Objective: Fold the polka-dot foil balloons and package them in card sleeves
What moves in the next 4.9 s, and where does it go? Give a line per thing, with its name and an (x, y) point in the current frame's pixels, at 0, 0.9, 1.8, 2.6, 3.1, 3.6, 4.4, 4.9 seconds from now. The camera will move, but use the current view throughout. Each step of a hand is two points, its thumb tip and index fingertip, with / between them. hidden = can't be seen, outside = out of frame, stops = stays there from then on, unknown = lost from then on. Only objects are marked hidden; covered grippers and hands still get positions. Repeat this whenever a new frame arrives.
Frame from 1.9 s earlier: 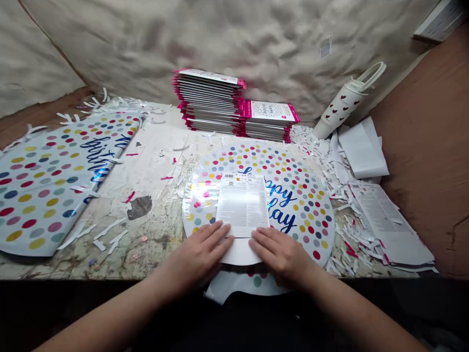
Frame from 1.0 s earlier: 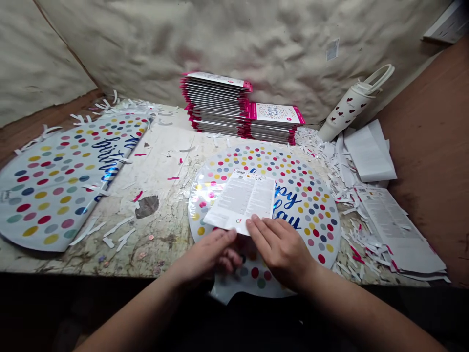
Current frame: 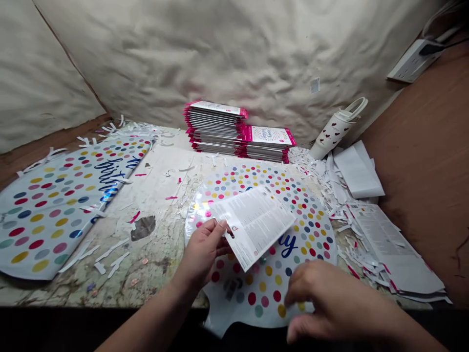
white and pink card sleeve: (251, 224) hidden (268, 133) stops
polka-dot foil birthday balloon: (275, 246) (256, 223) (263, 229) (258, 231) (258, 197) (260, 201) (235, 200) (230, 187)
left hand: (232, 223)/(232, 232) (259, 304)/(264, 301) (220, 279)/(236, 266) (196, 264)/(219, 249) (213, 197)/(211, 188) (225, 241)/(228, 218) (272, 238)/(260, 216) (190, 221)/(203, 209)

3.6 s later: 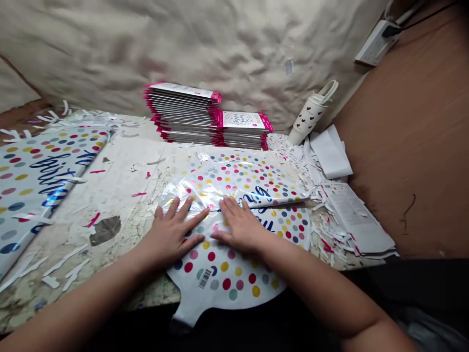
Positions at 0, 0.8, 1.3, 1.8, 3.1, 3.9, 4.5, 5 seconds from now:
polka-dot foil birthday balloon: (238, 191) (211, 192) (204, 178) (208, 188) (222, 230) (231, 238) (230, 243) (226, 230)
left hand: (203, 235)/(207, 211) (251, 225)/(240, 205) (161, 219)/(176, 205) (189, 236)/(193, 212) (195, 177)/(198, 176) (231, 222)/(232, 194) (252, 221)/(262, 203) (235, 221)/(242, 203)
right hand: (224, 224)/(227, 198) (246, 180)/(261, 155) (195, 219)/(187, 195) unknown

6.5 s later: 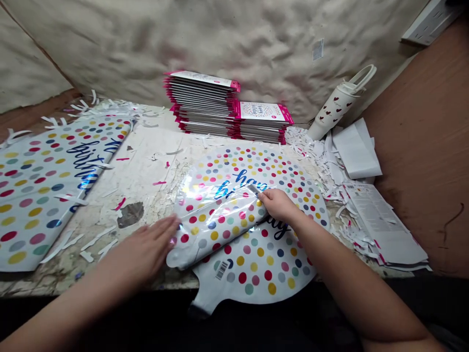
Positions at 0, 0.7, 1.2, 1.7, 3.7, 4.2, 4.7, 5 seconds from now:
polka-dot foil birthday balloon: (218, 225) (217, 218) (244, 226) (247, 249) hidden (252, 244) (295, 205) (291, 211)
white and pink card sleeve: (383, 223) (383, 223) (383, 223) (383, 223) (378, 204) (265, 204) (243, 233) (231, 249)
left hand: (175, 242)/(183, 223) (238, 274)/(232, 235) (221, 243)/(239, 227) (223, 256)/(240, 250) unknown
right hand: (258, 196)/(265, 206) (254, 217)/(251, 195) (272, 250)/(272, 228) (269, 254)/(257, 252) (393, 198)/(391, 198) (269, 254)/(255, 238) (302, 212)/(302, 210) (297, 220)/(297, 218)

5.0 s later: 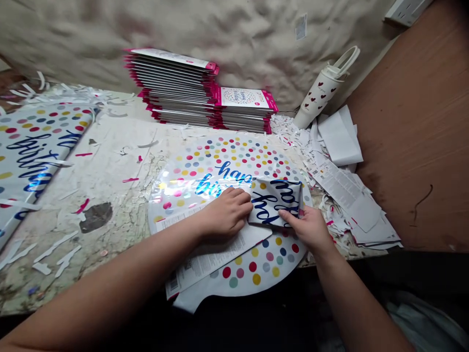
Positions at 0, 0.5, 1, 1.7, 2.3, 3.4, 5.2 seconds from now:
polka-dot foil birthday balloon: (275, 202) (269, 205) (269, 210) (273, 220) (275, 224) (266, 199) hidden
white and pink card sleeve: (213, 246) (210, 246) (211, 252) (215, 258) (219, 260) (211, 259) (240, 174)
left hand: (245, 217)/(247, 216) (241, 223)/(251, 226) (246, 228)/(245, 227) (249, 233)/(249, 234) (257, 244)/(254, 244) (256, 229)/(252, 237) unknown
right hand: (280, 211)/(281, 209) (274, 216)/(275, 211) (274, 221)/(267, 210) (272, 219)/(269, 212) (268, 214)/(268, 210) (264, 199)/(270, 193) (255, 206)/(255, 177)

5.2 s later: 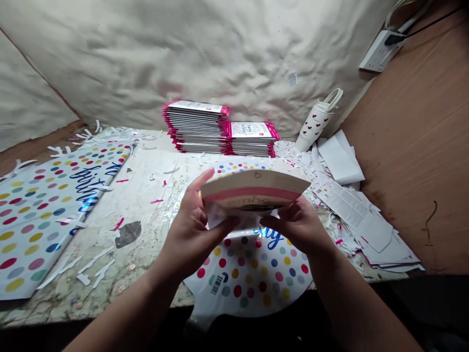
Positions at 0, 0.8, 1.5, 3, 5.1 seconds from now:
white and pink card sleeve: (253, 194) (255, 268) (247, 241) (235, 215) (253, 129)
polka-dot foil birthday balloon: (249, 240) (249, 240) (249, 240) (249, 240) (247, 214)
right hand: (264, 218)/(263, 196) (245, 231)/(237, 235) (314, 226)/(303, 211) (239, 250)/(230, 239) (296, 280)/(277, 269)

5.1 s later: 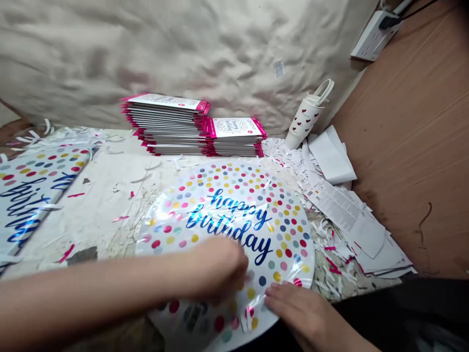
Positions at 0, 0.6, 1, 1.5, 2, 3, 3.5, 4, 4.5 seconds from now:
polka-dot foil birthday balloon: (229, 230) (230, 234) (228, 229) (229, 238) (228, 235) (233, 208) (224, 203) (198, 196) (200, 194)
left hand: (252, 259)/(243, 254) (222, 341)/(232, 351) (227, 297)/(226, 298) (156, 311)/(176, 272) (153, 272)/(175, 260) (192, 259)/(186, 228) (242, 257)/(228, 221) (179, 274)/(187, 273) (163, 253)/(164, 241)
right hand: (285, 312)/(262, 301) (265, 180)/(260, 179) (242, 303)/(240, 299) (270, 318)/(243, 301) (303, 249)/(293, 245) (289, 230)/(298, 213) (290, 198)/(301, 181) (181, 249)/(165, 222) (185, 220)/(184, 222)

